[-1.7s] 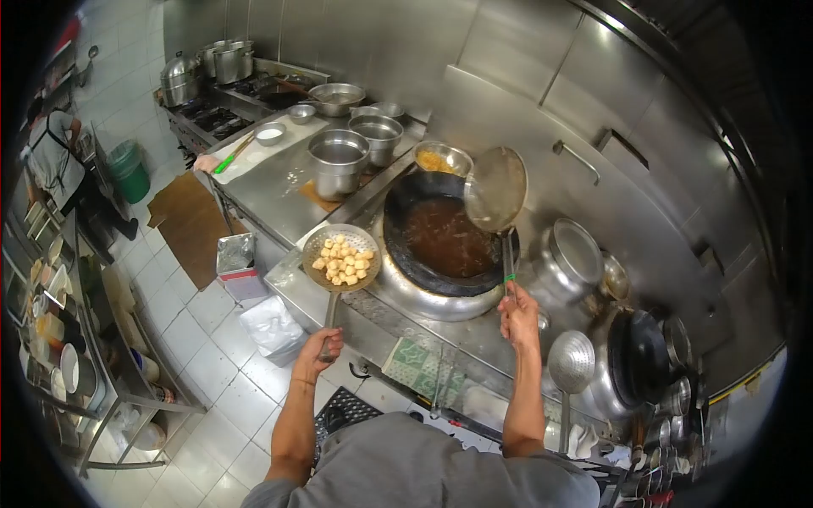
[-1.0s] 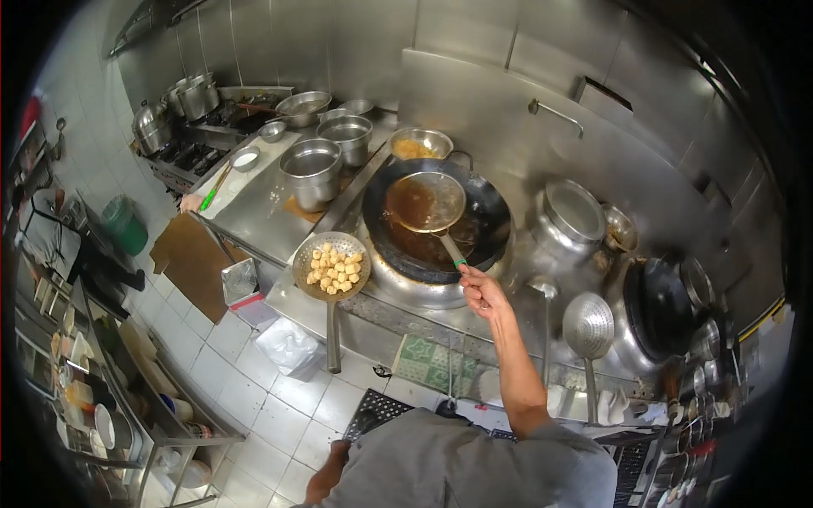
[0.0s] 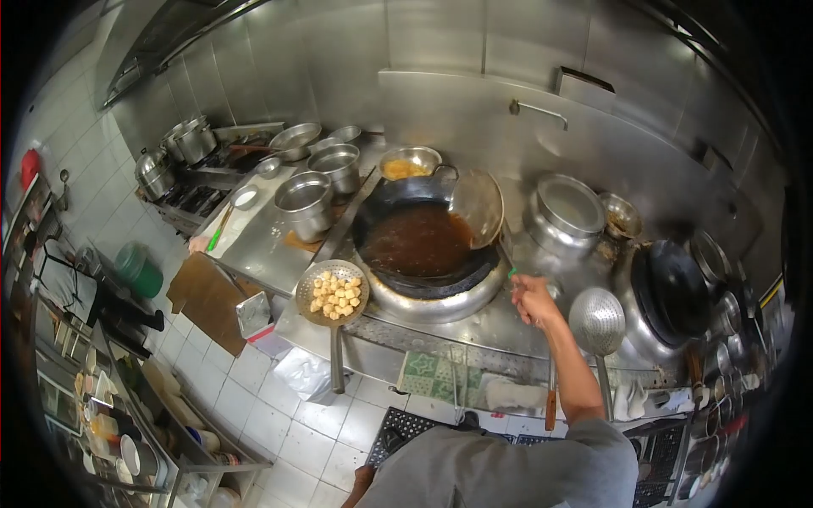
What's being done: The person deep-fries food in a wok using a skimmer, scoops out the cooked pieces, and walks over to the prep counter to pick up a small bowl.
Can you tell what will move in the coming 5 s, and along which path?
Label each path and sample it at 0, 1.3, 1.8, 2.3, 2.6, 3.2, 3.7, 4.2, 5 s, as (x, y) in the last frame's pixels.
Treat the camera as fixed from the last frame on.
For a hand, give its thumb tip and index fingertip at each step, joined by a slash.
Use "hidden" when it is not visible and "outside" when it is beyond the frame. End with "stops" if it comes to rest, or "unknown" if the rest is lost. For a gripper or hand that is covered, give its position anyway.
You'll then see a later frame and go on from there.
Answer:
mesh skimmer with green-banded handle: (478, 212) (474, 209) (413, 228) (461, 200) (492, 197) (430, 247) (597, 157) (620, 220) (432, 242)
left hand: (379, 468)/(375, 471) (378, 476)/(378, 474) (375, 468)/(371, 469) (381, 469)/(375, 471) (381, 470)/(375, 472) (381, 464)/(376, 466) (395, 442)/(392, 442) (399, 464)/(394, 464) (358, 423)/(361, 421)
right hand: (519, 291)/(513, 276) (502, 294)/(502, 275) (464, 299)/(459, 290) (497, 294)/(493, 275) (521, 293)/(520, 274) (488, 324)/(479, 313) (614, 257)/(615, 242) (613, 252)/(616, 246) (494, 316)/(500, 303)

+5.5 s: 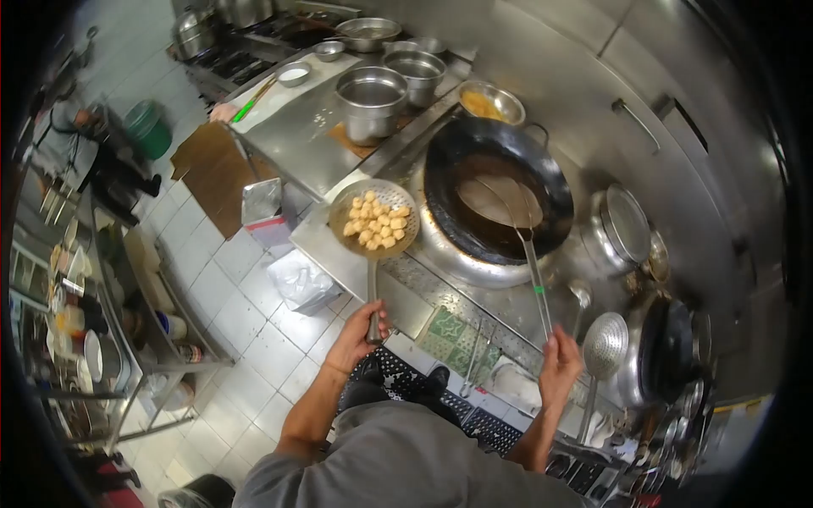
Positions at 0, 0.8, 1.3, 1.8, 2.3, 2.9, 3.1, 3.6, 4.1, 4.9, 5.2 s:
perforated steel strainer ladle: (373, 220) (491, 169) (634, 336) (630, 303) (378, 166) (399, 225) (399, 225) hidden hidden hidden hidden
metal tongs: (539, 290) (520, 377) (551, 448) (546, 449) (511, 448) hidden hidden hidden hidden hidden hidden
left hand: (377, 302)/(380, 307) (462, 329)/(462, 318) (598, 388)/(597, 390) (581, 379)/(583, 368) (429, 286)/(423, 285) (339, 257)/(329, 249) (427, 235)/(408, 216) (646, 379)/(649, 368) (642, 458)/(644, 458) outside outside
right hand: (554, 340)/(560, 328) (555, 422)/(560, 413) (577, 481)/(582, 474) (577, 472)/(580, 467) (546, 453)/(549, 447) (477, 472)/(479, 467) (471, 496)/(474, 492) outside outside stops

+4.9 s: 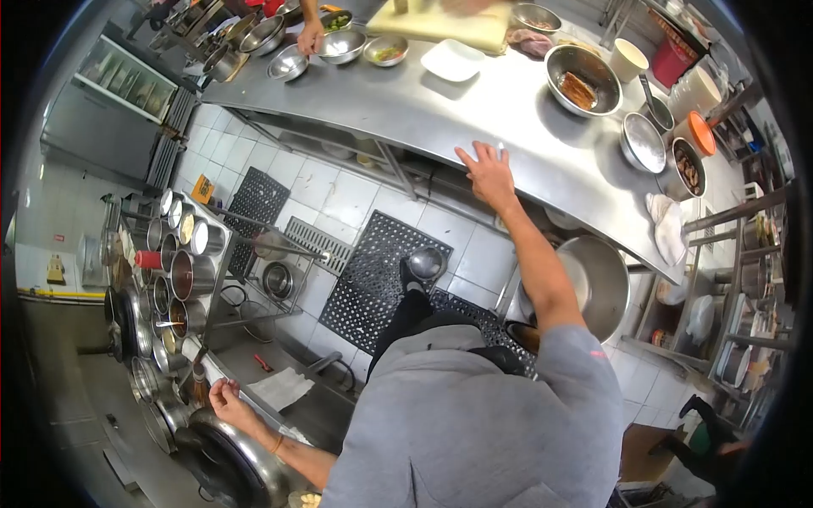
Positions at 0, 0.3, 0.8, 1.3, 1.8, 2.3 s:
left hand: (222, 386)/(221, 382) (224, 368)/(223, 364) (229, 347)/(228, 344) (232, 339)/(233, 336) (287, 338)/(285, 334) (314, 325)/(315, 322)
right hand: (473, 176)/(460, 150) (473, 176)/(462, 149) (472, 176)/(460, 149) (473, 177)/(460, 149) (470, 176)/(459, 148) (430, 151)/(447, 135)

